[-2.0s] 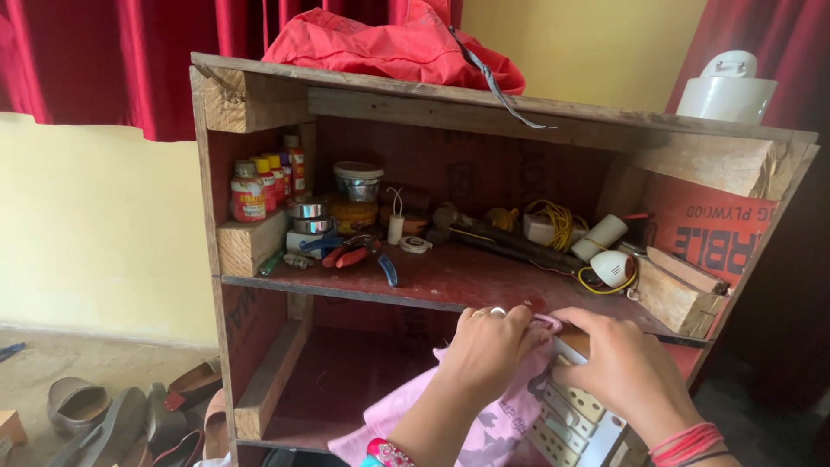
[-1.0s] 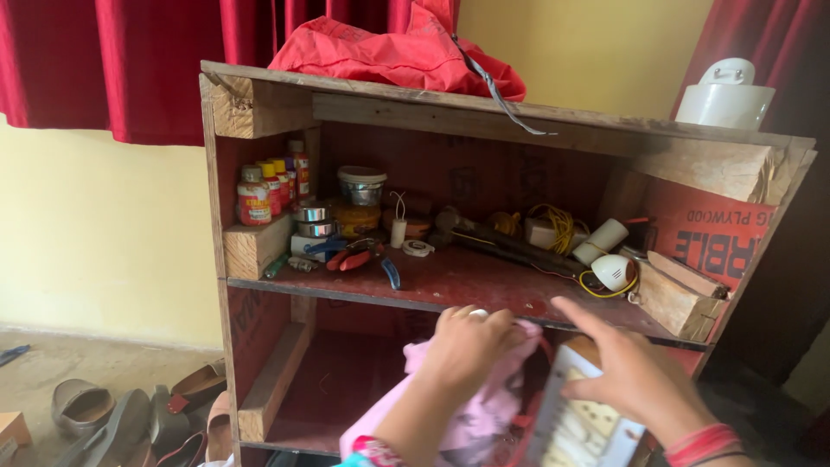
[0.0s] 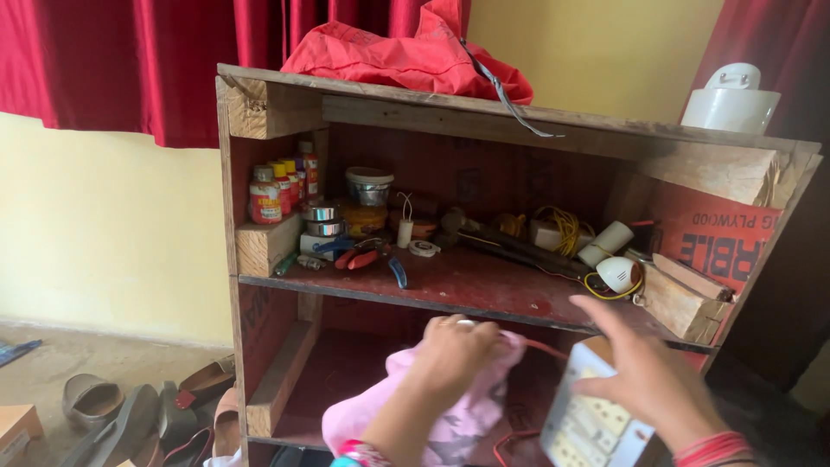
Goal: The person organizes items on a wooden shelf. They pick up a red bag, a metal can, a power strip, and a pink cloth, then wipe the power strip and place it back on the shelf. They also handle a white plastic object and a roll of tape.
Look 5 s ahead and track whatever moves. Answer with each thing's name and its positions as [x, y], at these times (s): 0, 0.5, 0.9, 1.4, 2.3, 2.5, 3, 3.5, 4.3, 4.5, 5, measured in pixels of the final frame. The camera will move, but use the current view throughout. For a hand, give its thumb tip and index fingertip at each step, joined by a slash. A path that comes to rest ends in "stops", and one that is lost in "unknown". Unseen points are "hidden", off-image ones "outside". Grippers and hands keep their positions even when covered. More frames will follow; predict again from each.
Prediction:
white and wood power strip with red cord: [599, 415] [602, 391] [597, 420] [579, 416] [582, 414] [610, 403] [559, 432] [606, 413] [566, 366] [567, 334] [555, 295]
pink printed cloth: [441, 400] [454, 409] [437, 405] [469, 413] [459, 413] [438, 415] [488, 417] [428, 414] hidden hidden hidden
left hand: [501, 344]/[488, 342] [471, 351]/[455, 359] [472, 353]/[465, 345] [489, 355]/[474, 364] [473, 370]/[461, 375] [441, 379]/[429, 386] [524, 361]/[507, 362] [425, 377]/[418, 383] [462, 357]/[481, 360] [475, 338]/[496, 331] [548, 380]/[555, 380]
right hand: [581, 386]/[585, 300] [608, 350]/[625, 320] [575, 397]/[589, 298] [568, 379]/[584, 345] [580, 386]/[591, 340] [609, 365]/[628, 326] [527, 408]/[536, 348] [597, 379]/[609, 335] [591, 327]/[599, 295] [615, 304]/[615, 290] [611, 288]/[628, 281]

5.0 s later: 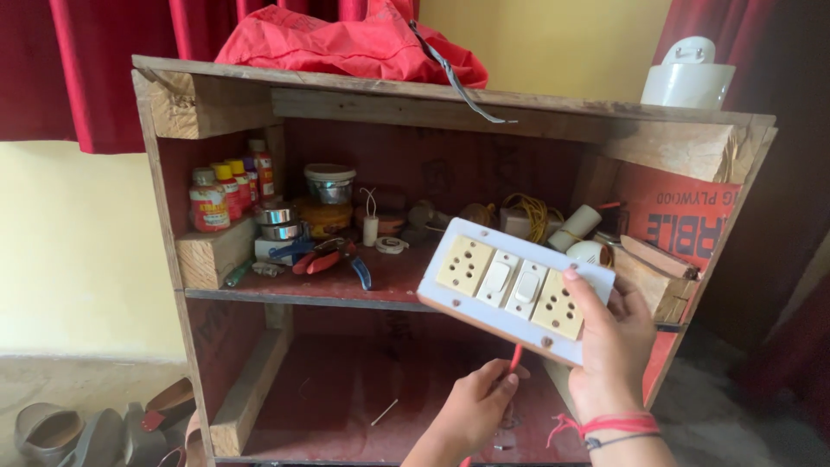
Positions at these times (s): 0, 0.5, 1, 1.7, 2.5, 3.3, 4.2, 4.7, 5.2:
white and wood power strip with red cord: [516, 288] [528, 335] [538, 388] [546, 308] [533, 385] [527, 424] [541, 339] [555, 351] [536, 386]
left hand: [514, 376]/[522, 375] [511, 391]/[485, 375] [490, 319]/[475, 333] [515, 394]/[504, 413] [509, 420]/[485, 384] [522, 391]/[510, 327] [508, 398]/[514, 408] [501, 433]/[493, 432] [483, 420]/[462, 388]
right hand: [570, 278]/[587, 269] [549, 307]/[570, 272] [578, 330]/[566, 294] [595, 286]/[624, 263] [561, 339]/[563, 305] [571, 370]/[559, 342] [604, 334]/[627, 324] [602, 336]/[637, 316] [564, 357]/[579, 319]

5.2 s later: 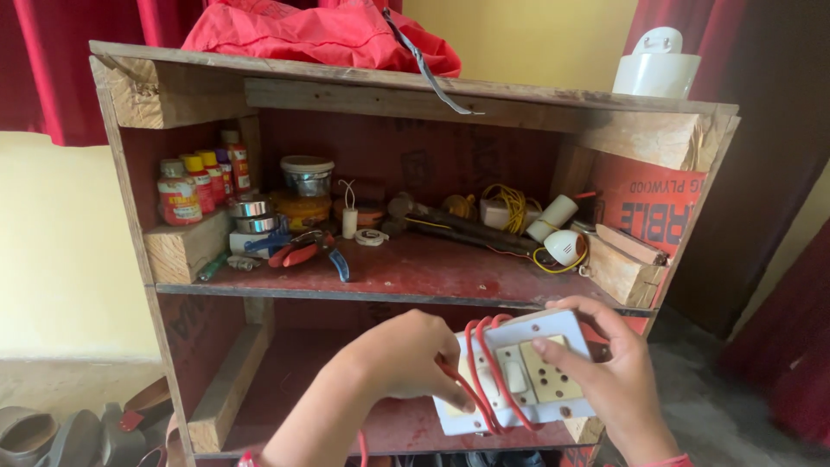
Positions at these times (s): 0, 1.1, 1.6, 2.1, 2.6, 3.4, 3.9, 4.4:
white and wood power strip with red cord: [512, 374] [514, 322] [546, 327] [516, 385] [500, 402] [486, 380] [500, 346] [497, 330]
left hand: [461, 409]/[441, 378] [484, 376]/[496, 381] [492, 427]/[474, 430] [488, 398]/[470, 380] [478, 341]/[462, 333] [435, 340]/[449, 336] unknown
right hand: [540, 345]/[554, 307] [581, 310]/[594, 295] [596, 315]/[628, 303] [536, 360]/[554, 326] [535, 371]/[545, 332] [546, 354]/[548, 321] [560, 335]/[575, 318] [554, 316]/[577, 299]

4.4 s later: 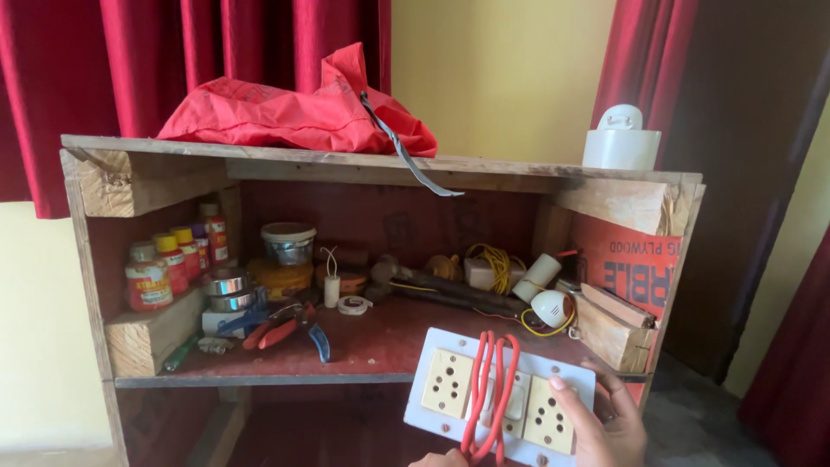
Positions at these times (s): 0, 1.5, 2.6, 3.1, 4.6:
white and wood power strip with red cord: [499, 396] [513, 408] [511, 345] [505, 335] [479, 303]
left hand: [461, 450]/[454, 457] [490, 352]/[479, 340] [464, 383]/[481, 380] [479, 366]/[466, 359] [460, 306]/[426, 328]
right hand: [558, 388]/[579, 366] [567, 368]/[564, 340] [558, 328]/[578, 310] [554, 316]/[561, 313] [473, 342]/[471, 281]

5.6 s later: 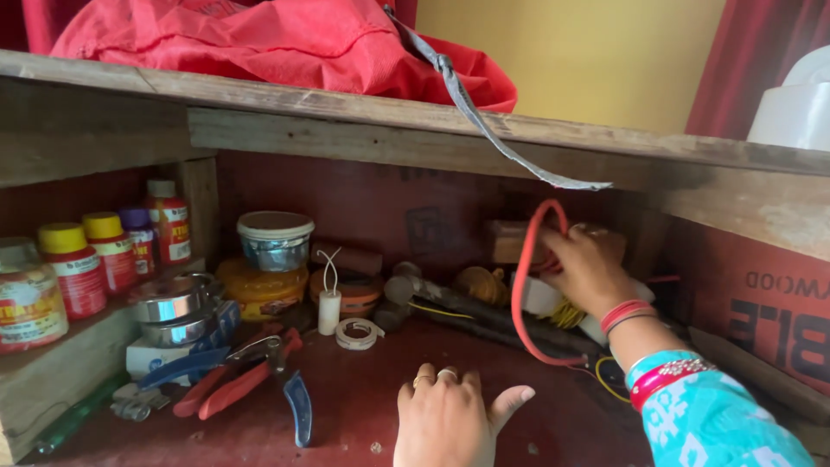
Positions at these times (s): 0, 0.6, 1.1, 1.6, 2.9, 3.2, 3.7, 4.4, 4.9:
white and wood power strip with red cord: [555, 246] [524, 259] [589, 237] [581, 240] [594, 220] [585, 224] [561, 242] [587, 239] [568, 243]
white box wrapped in yellow wire: [547, 298] [547, 298] [547, 298] [547, 298] [549, 290] [541, 286] [550, 291] [556, 278] [556, 278]
left hand: [525, 389]/[464, 387] [518, 382]/[461, 385] [489, 372]/[470, 342] [491, 370]/[458, 346] [519, 292]/[526, 264] [511, 293]/[515, 290] [512, 294]/[512, 263] [553, 269]/[556, 229] [623, 328]/[649, 286]
right hand: [537, 272]/[539, 237] [522, 288]/[512, 246] [575, 267]/[567, 225] [563, 268]/[565, 221] [580, 255]/[589, 220] [573, 256]/[583, 218] [566, 271]/[568, 222] [588, 280]/[578, 245] [592, 282]/[590, 273]

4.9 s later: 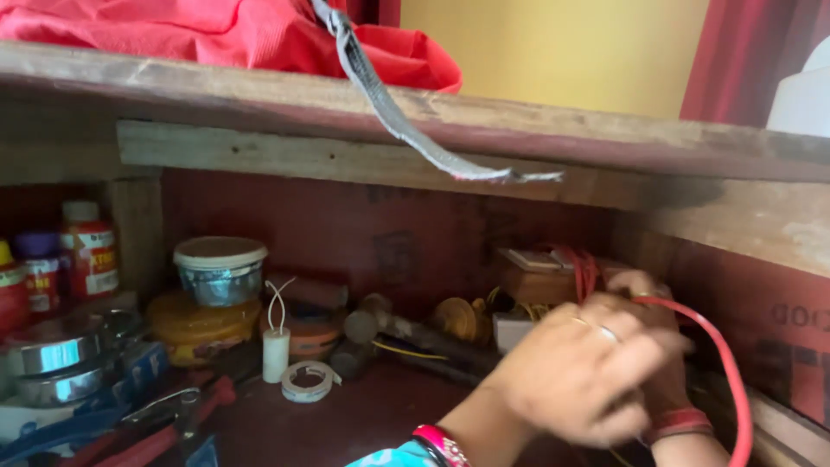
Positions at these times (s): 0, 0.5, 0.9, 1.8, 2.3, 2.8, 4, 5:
white and wood power strip with red cord: [564, 275] [566, 269] [564, 283] [574, 284] [569, 282] [559, 280] [599, 253] [571, 275]
white box wrapped in yellow wire: [521, 327] [521, 327] [521, 327] [521, 327] [521, 327] [521, 327] [550, 333] [538, 331]
left hand: [638, 400]/[671, 341] [610, 305]/[622, 292] [517, 289]/[516, 279] [517, 318]/[497, 288] [502, 313]/[495, 281] [504, 319]/[490, 274] [514, 337]/[515, 306] [555, 288]/[509, 256]
right hand: [595, 323]/[592, 311] [612, 321]/[610, 300] [591, 304]/[608, 267] [625, 293]/[635, 286] [603, 315]/[627, 278] [566, 332]/[609, 252] [623, 302]/[640, 257] [588, 301]/[600, 250]

